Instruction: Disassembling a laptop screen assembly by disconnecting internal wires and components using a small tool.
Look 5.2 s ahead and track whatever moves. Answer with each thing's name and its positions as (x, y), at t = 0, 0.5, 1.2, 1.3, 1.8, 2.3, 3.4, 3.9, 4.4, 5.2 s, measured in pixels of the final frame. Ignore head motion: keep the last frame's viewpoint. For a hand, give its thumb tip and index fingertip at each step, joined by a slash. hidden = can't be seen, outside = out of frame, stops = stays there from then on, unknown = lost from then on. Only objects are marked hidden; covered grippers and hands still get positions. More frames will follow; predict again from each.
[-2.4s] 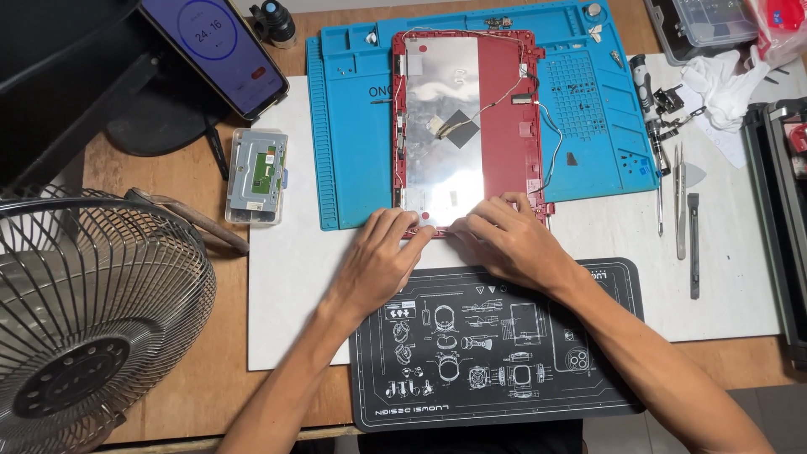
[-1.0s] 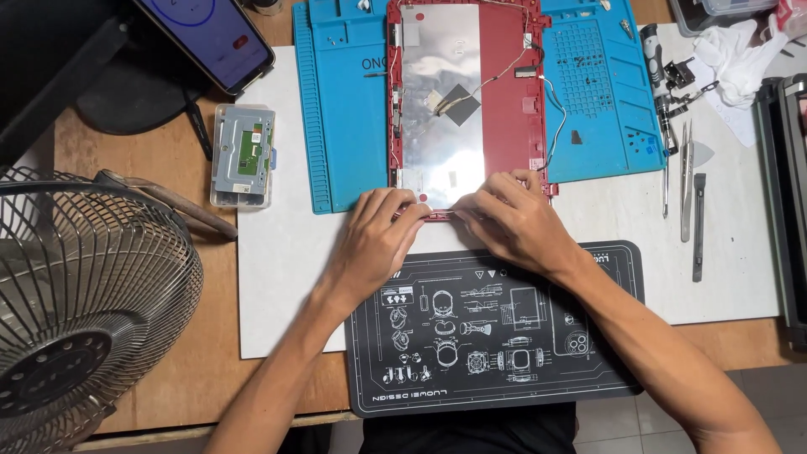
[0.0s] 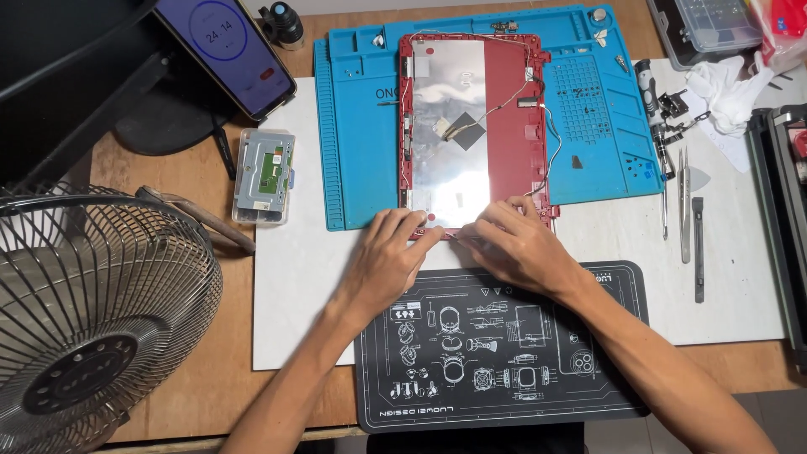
right hand: (471, 242)/(467, 238) (471, 229)/(466, 226) (471, 228)/(467, 226) (470, 231)/(466, 230) (475, 242)/(473, 237) (482, 230)/(483, 227) (477, 237)/(478, 231) (477, 233)/(478, 228) (474, 233)/(477, 228) (468, 222)/(467, 218)

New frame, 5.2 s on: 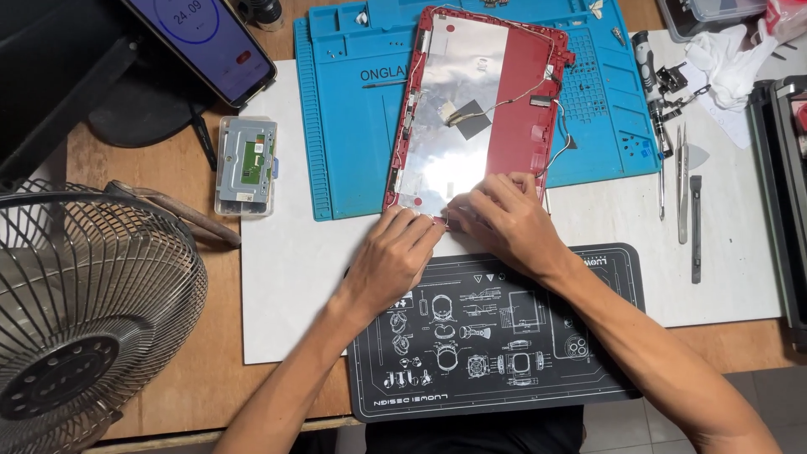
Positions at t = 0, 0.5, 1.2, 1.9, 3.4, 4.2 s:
red laptop screen back cover: (474, 121) (476, 120) (475, 120) (474, 119) (439, 112) (437, 114)
right hand: (458, 208)/(457, 204) (458, 207)/(453, 202) (456, 210)/(455, 202) (468, 224)/(475, 224) (463, 213)/(465, 211) (463, 210)/(469, 207)

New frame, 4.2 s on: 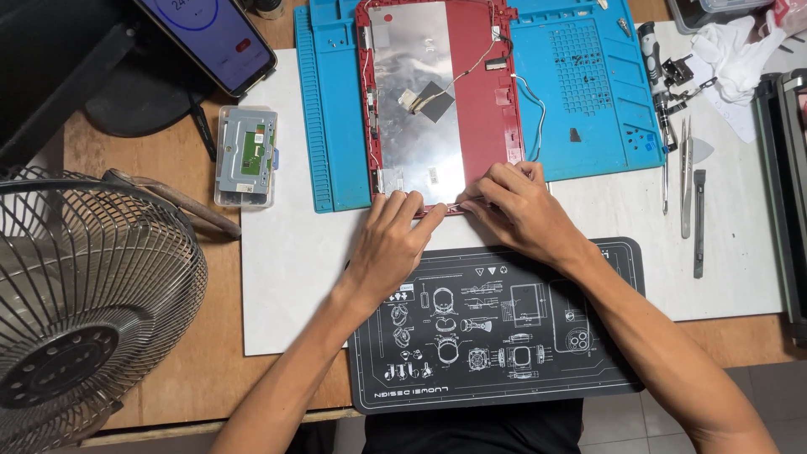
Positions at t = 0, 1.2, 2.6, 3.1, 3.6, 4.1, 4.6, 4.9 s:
right hand: (466, 203)/(472, 199) (473, 211)/(475, 210) (469, 206)/(469, 204) (464, 201)/(469, 199) (471, 208)/(476, 211) (481, 199)/(482, 204) (493, 199)/(486, 207) (491, 205)/(489, 215)

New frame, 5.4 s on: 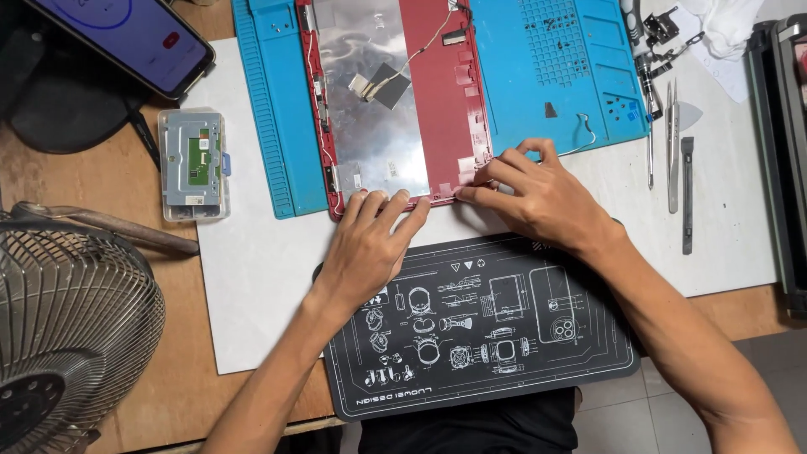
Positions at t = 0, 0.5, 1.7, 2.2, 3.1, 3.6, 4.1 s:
red laptop screen back cover: (397, 93) (393, 86) (367, 92) (374, 95) stops
left hand: (404, 220)/(429, 204) (423, 214)/(442, 202) (393, 211)/(413, 203) (393, 219)/(418, 207) (399, 217)/(428, 207) stops
right hand: (480, 187)/(473, 195) (479, 192)/(474, 197) (477, 195)/(452, 197) (475, 197)/(456, 202) (476, 200)/(466, 204) (476, 199)/(464, 203) (477, 198)/(460, 200)

